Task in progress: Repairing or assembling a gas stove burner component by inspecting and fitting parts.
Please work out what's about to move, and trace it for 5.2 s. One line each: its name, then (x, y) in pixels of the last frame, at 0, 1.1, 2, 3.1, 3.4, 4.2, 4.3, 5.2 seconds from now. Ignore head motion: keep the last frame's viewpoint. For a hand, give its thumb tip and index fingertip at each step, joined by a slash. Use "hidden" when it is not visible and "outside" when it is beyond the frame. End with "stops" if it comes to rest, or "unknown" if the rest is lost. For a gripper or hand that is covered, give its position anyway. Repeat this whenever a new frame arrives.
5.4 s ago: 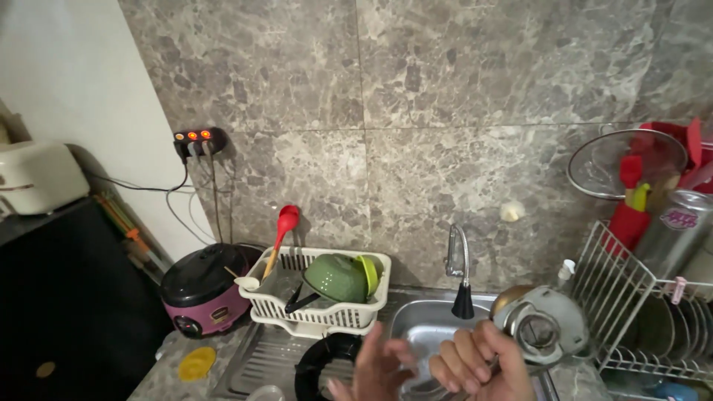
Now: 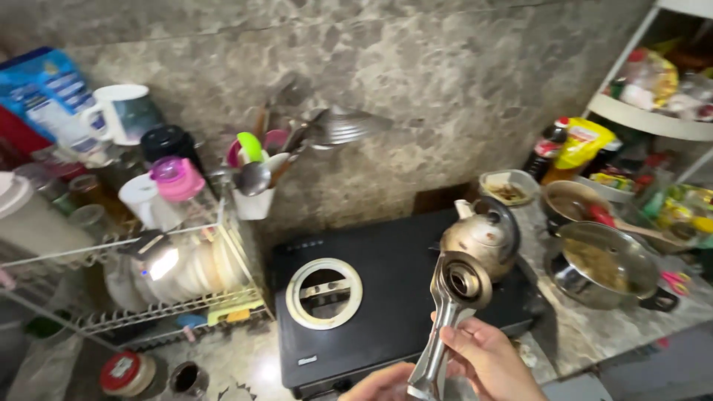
metal gas burner head with venturi tube: (456, 295) (326, 258) (323, 272) (326, 291) stops
right hand: (449, 329)/(435, 323) (328, 283)/(327, 274) (336, 276)/(338, 262) (335, 292)/(333, 276) stops

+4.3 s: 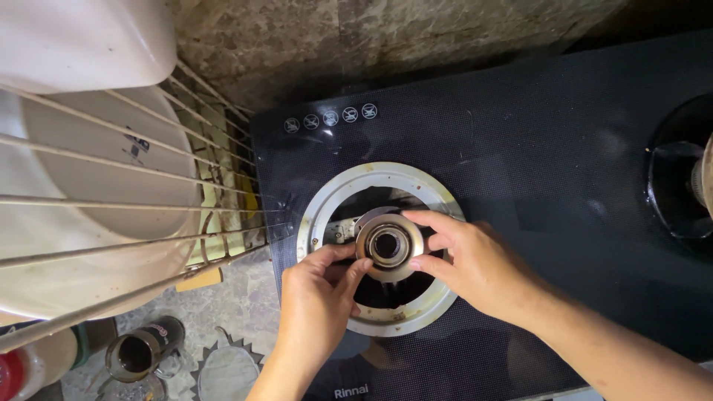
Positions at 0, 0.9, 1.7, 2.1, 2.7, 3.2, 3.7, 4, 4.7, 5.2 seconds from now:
left hand: (368, 263)/(363, 254) (362, 262)/(360, 252) (360, 263)/(358, 249) (361, 262)/(358, 250) (361, 264)/(357, 249) (379, 347)/(374, 336) (397, 361)/(383, 343) (395, 362)/(383, 346) (395, 360)/(384, 345) (392, 358)/(380, 338)
right hand: (409, 262)/(403, 210) (412, 263)/(403, 217) (411, 263)/(403, 214) (411, 260)/(405, 215) (397, 297)/(358, 220) (398, 279)/(355, 218) (395, 275)/(356, 213) (393, 277)/(355, 215) (393, 281)/(353, 223) (409, 267)/(373, 199)

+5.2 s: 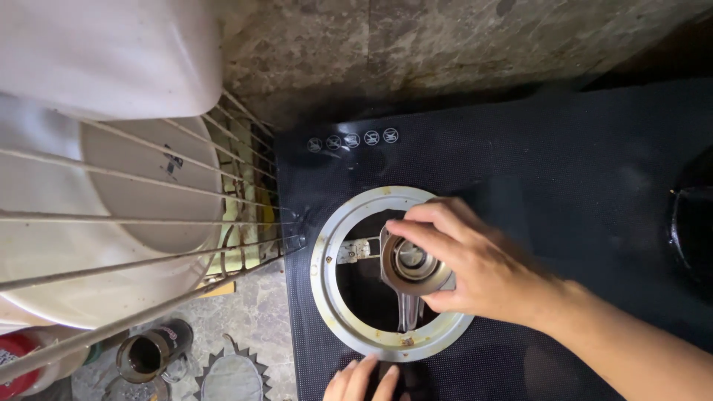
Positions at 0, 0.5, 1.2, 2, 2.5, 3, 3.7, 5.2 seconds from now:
metal gas burner head with venturi tube: (412, 266) (493, 213) (544, 212) (513, 202) (426, 236) (403, 265) (397, 274) (395, 278)
left hand: (399, 383)/(388, 362) (413, 318)/(401, 291) (434, 330)/(426, 343) (430, 346)/(413, 357) (373, 334)/(382, 315) (383, 346)/(389, 313) (387, 356)/(392, 316) (386, 356)/(389, 327)
right hand: (424, 295)/(393, 225) (493, 246)/(506, 155) (533, 238)/(594, 145) (507, 231)/(541, 135) (433, 263)/(419, 191) (416, 292)/(388, 226) (415, 302)/(379, 237) (406, 308)/(374, 243)

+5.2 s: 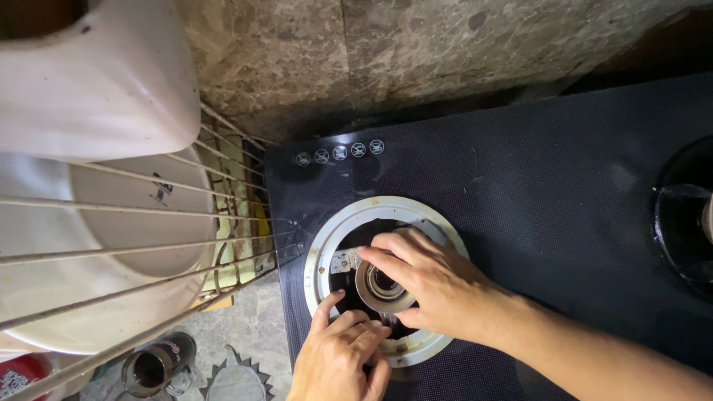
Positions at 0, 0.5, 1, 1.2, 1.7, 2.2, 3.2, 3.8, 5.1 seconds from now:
metal gas burner head with venturi tube: (384, 285) (380, 287) (381, 286) (379, 285) (380, 295) (389, 281) (385, 286) (386, 285) (468, 229)
left hand: (380, 361)/(382, 333) (381, 361)/(382, 333) (381, 360)/(383, 333) (379, 357)/(382, 330) (373, 355)/(379, 335) (373, 356)/(378, 330) (379, 357)/(385, 322) (378, 357)/(383, 328) (413, 390)/(386, 363)
right hand: (397, 314)/(362, 252) (392, 313)/(357, 252) (389, 313)/(360, 251) (388, 315)/(359, 253) (393, 321)/(360, 260) (394, 310)/(371, 241) (400, 313)/(369, 254) (399, 312)/(368, 252) (464, 262)/(482, 174)

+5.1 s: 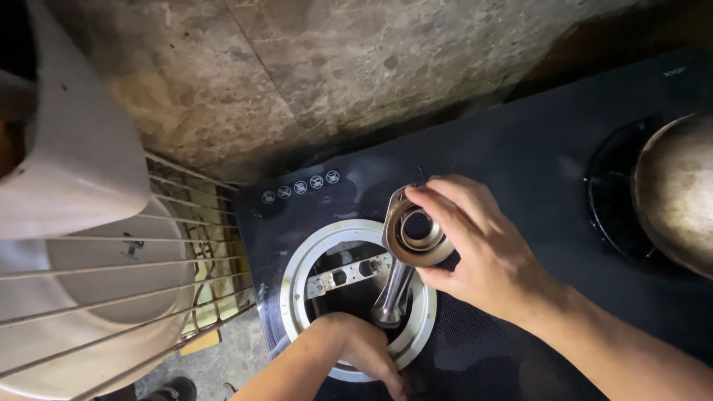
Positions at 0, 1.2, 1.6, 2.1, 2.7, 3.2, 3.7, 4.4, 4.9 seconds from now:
metal gas burner head with venturi tube: (413, 241) (419, 238) (422, 238) (391, 253) (366, 282) (362, 296) (357, 298) stops
left hand: (401, 399)/(378, 378) (402, 397)/(396, 386) outside/(387, 386) (378, 378)/(352, 318) (388, 382)/(361, 338) stops
right hand: (419, 271)/(412, 192) (426, 268)/(422, 185) (428, 267)/(426, 183) (398, 278)/(384, 206) (382, 304)/(348, 251) (377, 319)/(342, 268) (374, 318)/(336, 271) stops

